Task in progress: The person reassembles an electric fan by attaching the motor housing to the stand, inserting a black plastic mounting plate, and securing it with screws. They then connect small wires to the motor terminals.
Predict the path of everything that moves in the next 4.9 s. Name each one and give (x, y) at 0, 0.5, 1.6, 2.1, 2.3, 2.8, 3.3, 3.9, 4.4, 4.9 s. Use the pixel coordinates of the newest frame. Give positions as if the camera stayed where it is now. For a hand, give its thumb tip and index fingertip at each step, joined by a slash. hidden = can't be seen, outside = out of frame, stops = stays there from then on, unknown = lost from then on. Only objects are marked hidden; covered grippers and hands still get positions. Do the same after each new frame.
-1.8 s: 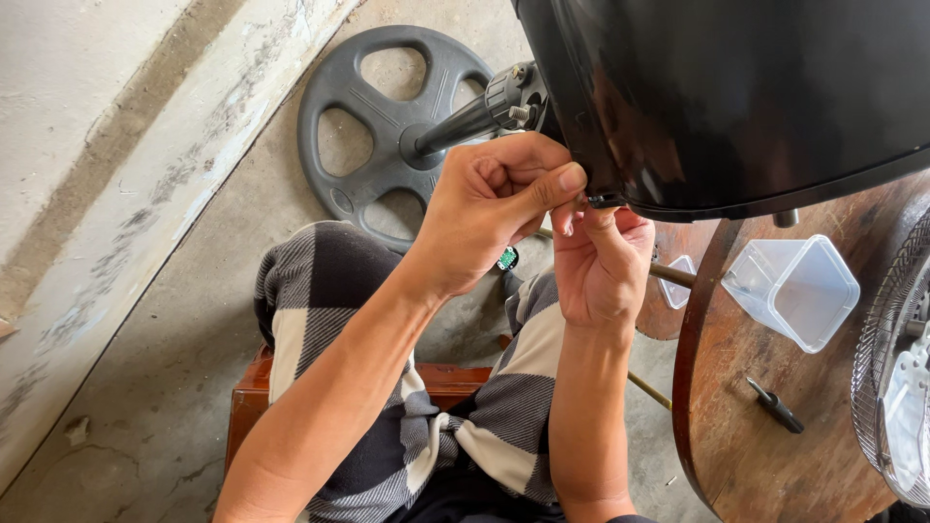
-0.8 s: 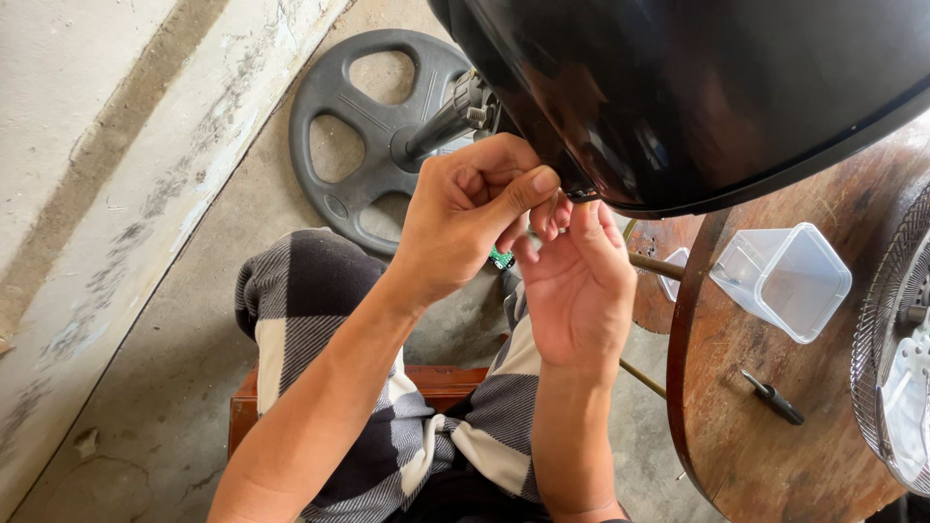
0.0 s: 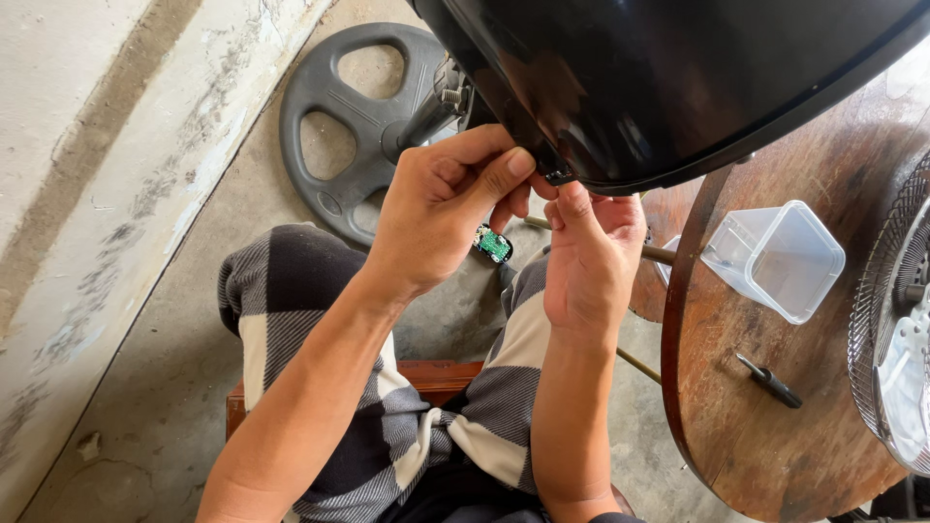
black plastic fan motor housing: (666, 76) (655, 74) (659, 75) (655, 73) (655, 70) (652, 73) (648, 79) (649, 81) (598, 72) outside
left hand: (523, 157)/(551, 151) (522, 151)/(542, 151) (556, 186)/(550, 161) (547, 181)/(544, 159) (546, 181)/(546, 159) (551, 181)/(541, 158) (521, 149)/(534, 180) (531, 160)/(535, 178) (544, 148)/(537, 185) (533, 133)/(545, 161)
right hand: (575, 180)/(586, 166) (565, 173)/(571, 161) (573, 180)/(548, 162) (579, 177)/(579, 166) (577, 176)/(572, 166) (571, 185)/(562, 166) (569, 180)/(564, 161) (576, 181)/(587, 166) (586, 166)/(574, 153) (572, 159)/(577, 137)

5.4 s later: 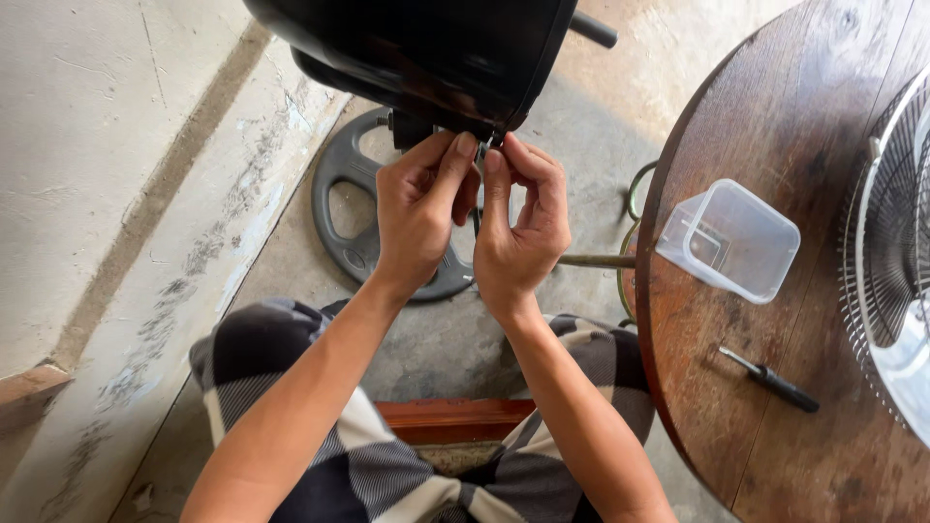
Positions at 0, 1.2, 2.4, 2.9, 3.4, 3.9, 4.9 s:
black plastic fan motor housing: (421, 49) (402, 57) (425, 62) (442, 62) (435, 63) stops
left hand: (466, 142)/(482, 174) (437, 138)/(469, 167) (459, 148)/(475, 144) (465, 148)/(486, 143) (463, 149)/(481, 138) (461, 147)/(476, 140) (475, 159)/(473, 136)
right hand: (493, 165)/(507, 143) (472, 162)/(488, 159) (488, 162)/(493, 148) (508, 152)/(498, 165) (495, 161)/(496, 151) (488, 158)/(492, 144) (506, 150)/(503, 155)

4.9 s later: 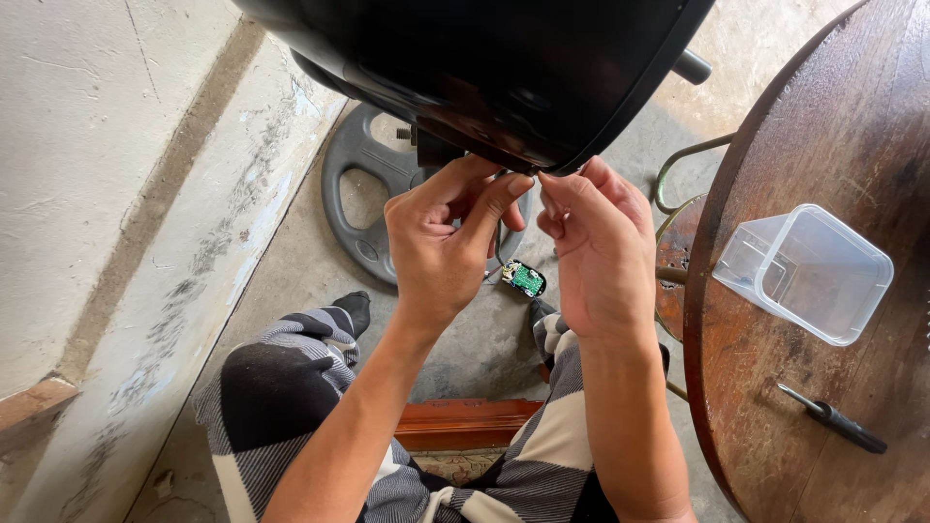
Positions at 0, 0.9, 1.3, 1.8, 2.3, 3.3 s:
black plastic fan motor housing: (482, 67) (489, 65) (504, 66) (494, 62) (486, 64) (474, 65)
left hand: (524, 180)/(524, 153) (525, 183)/(521, 147) (534, 195)/(510, 155) (530, 170)/(494, 171) stops
right hand: (563, 172)/(559, 177) (540, 170)/(559, 186) (551, 164)/(568, 182) (554, 156)/(556, 165) (556, 159)/(560, 140) (541, 181)/(531, 170)

